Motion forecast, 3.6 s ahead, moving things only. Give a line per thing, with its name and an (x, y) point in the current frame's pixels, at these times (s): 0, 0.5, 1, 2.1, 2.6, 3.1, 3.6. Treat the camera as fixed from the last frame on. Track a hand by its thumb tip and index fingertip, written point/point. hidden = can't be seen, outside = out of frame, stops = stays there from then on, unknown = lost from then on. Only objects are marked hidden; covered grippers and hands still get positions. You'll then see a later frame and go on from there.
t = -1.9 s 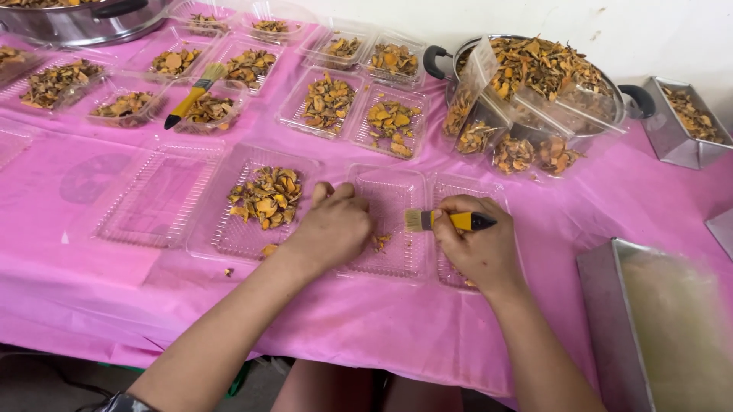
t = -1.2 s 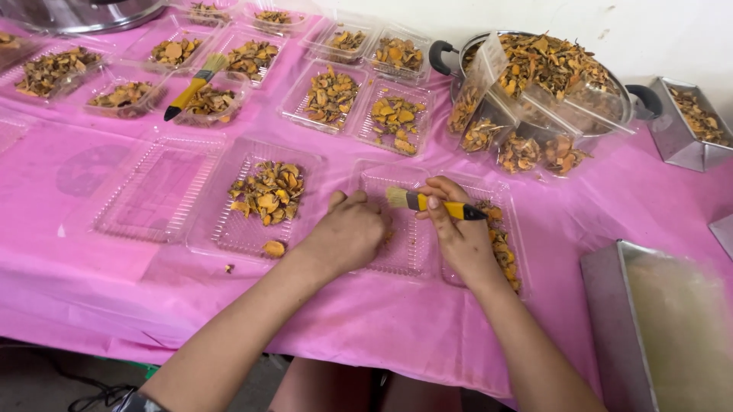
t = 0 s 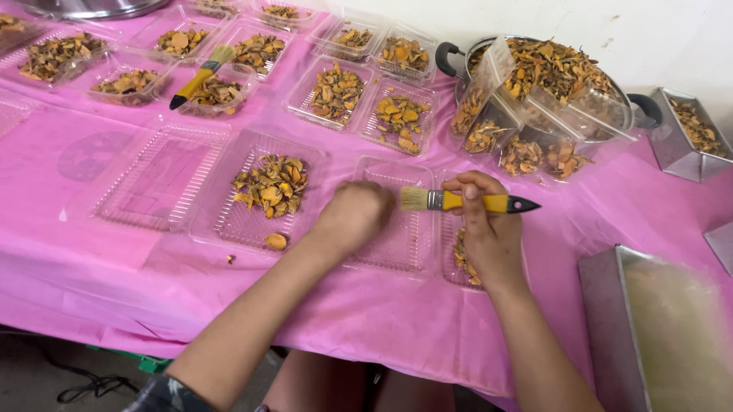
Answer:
yellow-handled paintbrush: (470, 201) (468, 210) (465, 208) (472, 201) (471, 199) (461, 199) (453, 201)
left hand: (385, 211)/(384, 209) (394, 174)/(400, 169) (392, 174)/(398, 170) (374, 208)/(375, 204) (377, 218)/(379, 223) (407, 234)/(401, 236) (418, 234)/(410, 235)
right hand: (470, 188)/(459, 179) (450, 204)/(443, 211) (453, 201)/(443, 205) (463, 188)/(458, 188) (458, 191)/(452, 192) (456, 193)/(452, 194) (447, 193)/(448, 191)

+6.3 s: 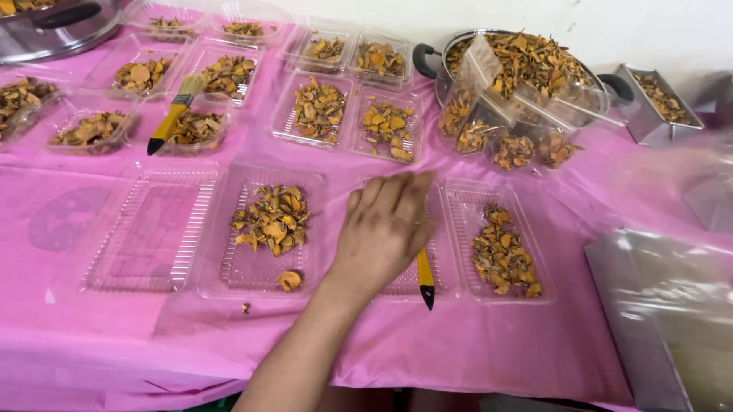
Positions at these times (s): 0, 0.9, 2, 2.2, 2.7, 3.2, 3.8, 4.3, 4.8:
small clear zip bag: hidden (377, 142) (433, 156) (404, 185) (386, 176) (377, 176) (432, 173) (452, 220) (405, 215)
left hand: (425, 221)/(422, 191) (373, 176)/(302, 157) (401, 189)/(419, 192) (401, 186)/(407, 209) (415, 194)/(396, 218) (415, 214)/(406, 226) (449, 227)/(455, 213) (438, 256)/(466, 173) (408, 263)/(400, 163)

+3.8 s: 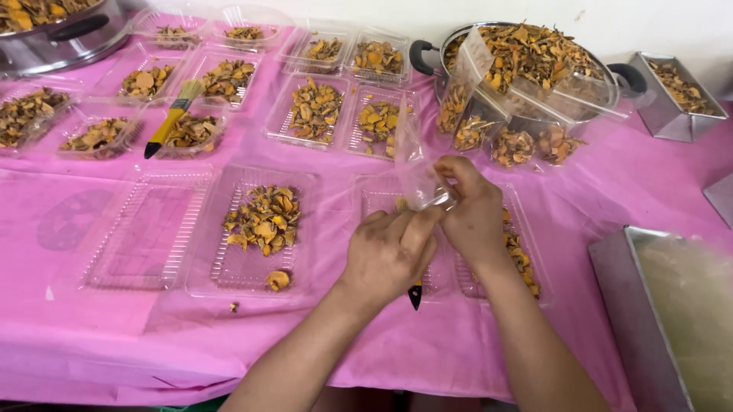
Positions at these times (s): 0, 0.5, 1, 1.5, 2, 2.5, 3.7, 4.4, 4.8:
small clear zip bag: (419, 172) (436, 219) (390, 214) (198, 252) (254, 288) (249, 237) (253, 236) (271, 217) (271, 214)
bunch of dried orange root slices: (263, 219) (263, 219) (263, 219) (259, 225) (287, 230) (307, 233) (301, 214) (294, 199) (284, 193)
left hand: (433, 227)/(439, 212) (425, 257)/(448, 171) (393, 263)/(381, 161) (217, 293)/(191, 215) (273, 326)/(282, 244) (274, 273)/(240, 207) (279, 277)/(243, 203) (303, 235)/(266, 185) (307, 235)/(273, 176)
right hand: (438, 193)/(433, 167) (429, 216)/(425, 198) (428, 213)/(420, 201) (274, 252)/(270, 215) (310, 258)/(276, 218) (306, 222)/(299, 222) (319, 236)/(303, 220) (295, 179)/(282, 172) (290, 172)/(277, 160)

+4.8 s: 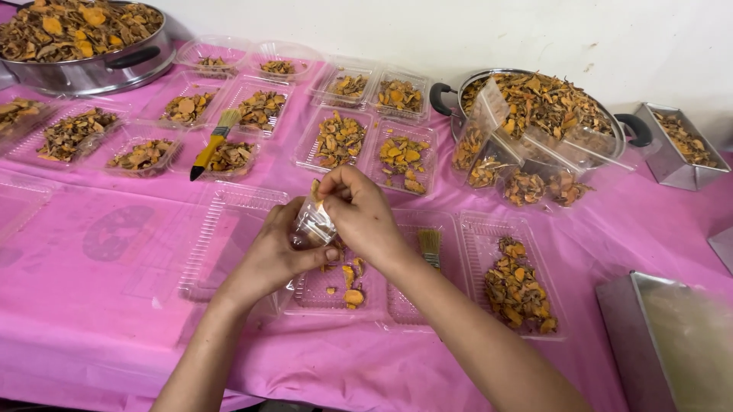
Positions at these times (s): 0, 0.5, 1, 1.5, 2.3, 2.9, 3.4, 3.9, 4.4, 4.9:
small clear zip bag: (305, 238) (268, 241) (288, 262) (298, 256) (282, 263) (265, 273) (278, 270) (239, 256) (302, 248) (274, 291)
bunch of dried orange root slices: (317, 220) (272, 235) (274, 272) (278, 267) (286, 258) (265, 281) (276, 281) (248, 260) (289, 265) (279, 297)
left hand: (338, 261)/(307, 203) (314, 235)/(284, 187) (307, 298)/(283, 233) (307, 290)/(280, 225) (301, 288)/(314, 209) (260, 251)/(289, 245) (289, 251)/(305, 237) (239, 250)/(255, 210) (317, 279)/(287, 208) (286, 300)/(276, 220)
right hand: (326, 202)/(315, 191) (344, 217)/(331, 206) (320, 271)/(306, 229) (338, 242)/(318, 223) (363, 197)/(349, 189) (331, 235)/(322, 238) (342, 312)/(316, 249) (345, 286)/(325, 282) (330, 217)/(326, 207) (359, 213)/(344, 205)

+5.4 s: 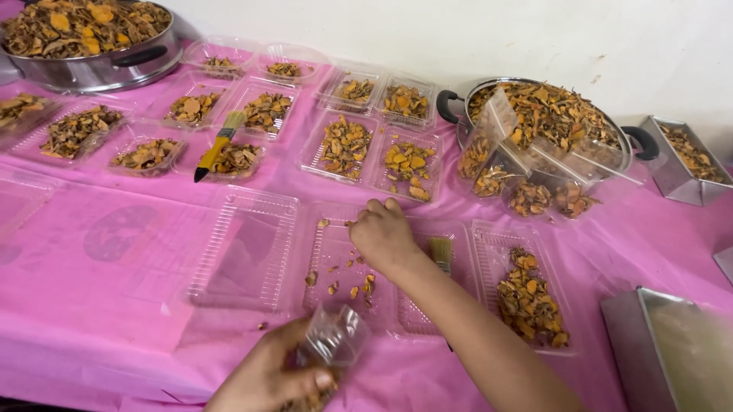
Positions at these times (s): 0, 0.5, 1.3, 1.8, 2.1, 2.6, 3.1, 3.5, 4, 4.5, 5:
small clear zip bag: (321, 360) (300, 355) (294, 357) (317, 308) (313, 316) (284, 346) (283, 347) (317, 304) (308, 340) (289, 334) (290, 337)
bunch of dried orange root slices: (309, 383) (297, 374) (293, 379) (310, 320) (308, 321) (281, 363) (280, 360) (307, 318) (306, 346) (291, 346) (291, 346)
left hand: (333, 375)/(348, 332) (288, 357)/(320, 320) (288, 363)/(309, 316) (342, 328)/(305, 244) (339, 337)/(307, 251) (275, 345)/(302, 288) (273, 342)/(308, 293) (338, 328)/(309, 248) (319, 357)/(310, 282) (280, 338)/(300, 287) (282, 338)/(302, 292)
right hand: (376, 242)/(371, 240) (364, 288)/(370, 274) (367, 271)/(362, 271) (339, 272)/(317, 259) (354, 269)/(325, 271) (365, 314)/(329, 270) (360, 299)/(349, 298) (351, 259)/(334, 254) (355, 217)/(348, 220) (333, 234)/(342, 245) (318, 272)/(326, 275)

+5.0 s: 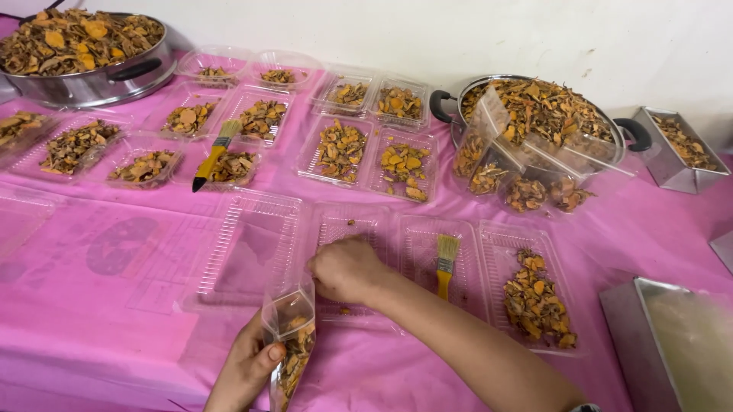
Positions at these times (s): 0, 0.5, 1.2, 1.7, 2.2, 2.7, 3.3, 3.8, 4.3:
small clear zip bag: (291, 346) (303, 354) (299, 347) (300, 351) (332, 316) (324, 304) (306, 321) (314, 332) (317, 322)
bunch of dried orange root slices: (292, 355) (304, 360) (300, 357) (300, 363) (327, 321) (319, 318) (303, 326) (313, 330) (315, 317)
left hand: (283, 347)/(302, 300) (299, 361)/(311, 298) (293, 358)/(309, 302) (293, 368)/(304, 305) (346, 331)/(323, 269) (340, 311)/(314, 262) (319, 314)/(309, 277) (329, 344)/(293, 288) (337, 315)/(289, 270)
right hand: (317, 279)/(325, 282) (309, 313)/(300, 311) (373, 305)/(379, 290) (380, 273)/(373, 282) (360, 273)/(338, 269) (380, 228)/(362, 227) (368, 234)/(359, 235) (370, 240)/(365, 246) (344, 254)/(324, 251)

